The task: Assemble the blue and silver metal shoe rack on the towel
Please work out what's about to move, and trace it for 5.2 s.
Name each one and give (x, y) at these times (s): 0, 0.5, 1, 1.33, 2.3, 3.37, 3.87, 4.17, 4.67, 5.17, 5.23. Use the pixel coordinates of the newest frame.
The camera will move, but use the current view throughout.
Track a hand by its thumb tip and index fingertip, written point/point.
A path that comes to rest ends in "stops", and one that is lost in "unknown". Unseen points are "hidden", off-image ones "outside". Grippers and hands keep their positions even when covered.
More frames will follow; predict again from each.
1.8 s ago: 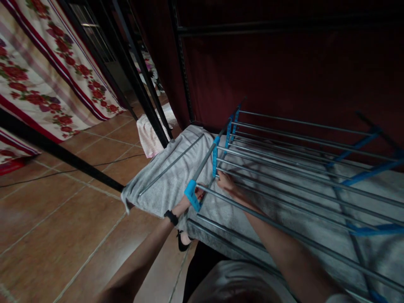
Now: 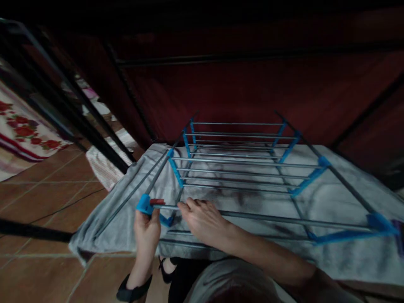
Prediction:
right hand: (188, 216)/(181, 210) (181, 210)/(178, 207) (181, 216)/(177, 209) (186, 216)/(174, 208) (186, 217)/(174, 207) (177, 220)/(171, 204) (354, 177)/(343, 164) (344, 163)/(340, 160) (326, 162)/(325, 163) stops

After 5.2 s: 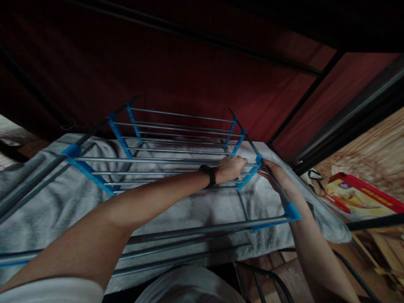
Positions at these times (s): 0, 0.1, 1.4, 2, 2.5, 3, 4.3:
left hand: (243, 167)/(244, 168) (243, 166)/(245, 168) (240, 169)/(244, 171) (240, 169)/(247, 169) (242, 169)/(246, 172) (243, 168)/(245, 171) (223, 170)/(225, 169)

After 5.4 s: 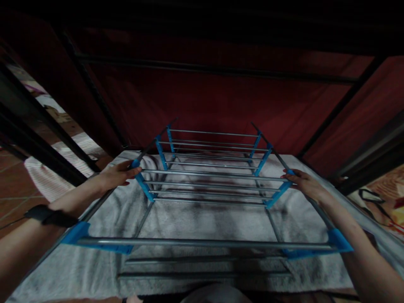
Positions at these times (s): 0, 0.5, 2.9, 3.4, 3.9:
silver metal rod: (205, 274) (205, 274) (205, 274) (205, 274) (215, 269)

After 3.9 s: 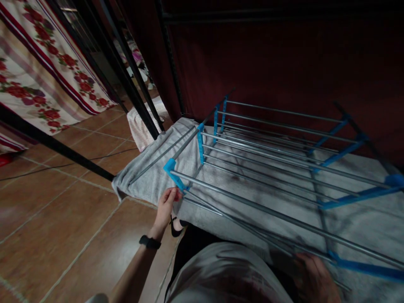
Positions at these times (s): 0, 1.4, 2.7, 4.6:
silver metal rod: (252, 231) (254, 226) (250, 226) (253, 222)
left hand: (177, 189)/(179, 191) (186, 194)/(181, 193) (186, 197)/(184, 196) (189, 198)/(184, 196)
right hand: (298, 272)/(292, 260) (291, 256)/(288, 249) (287, 255)/(282, 250) (336, 269)/(333, 254)

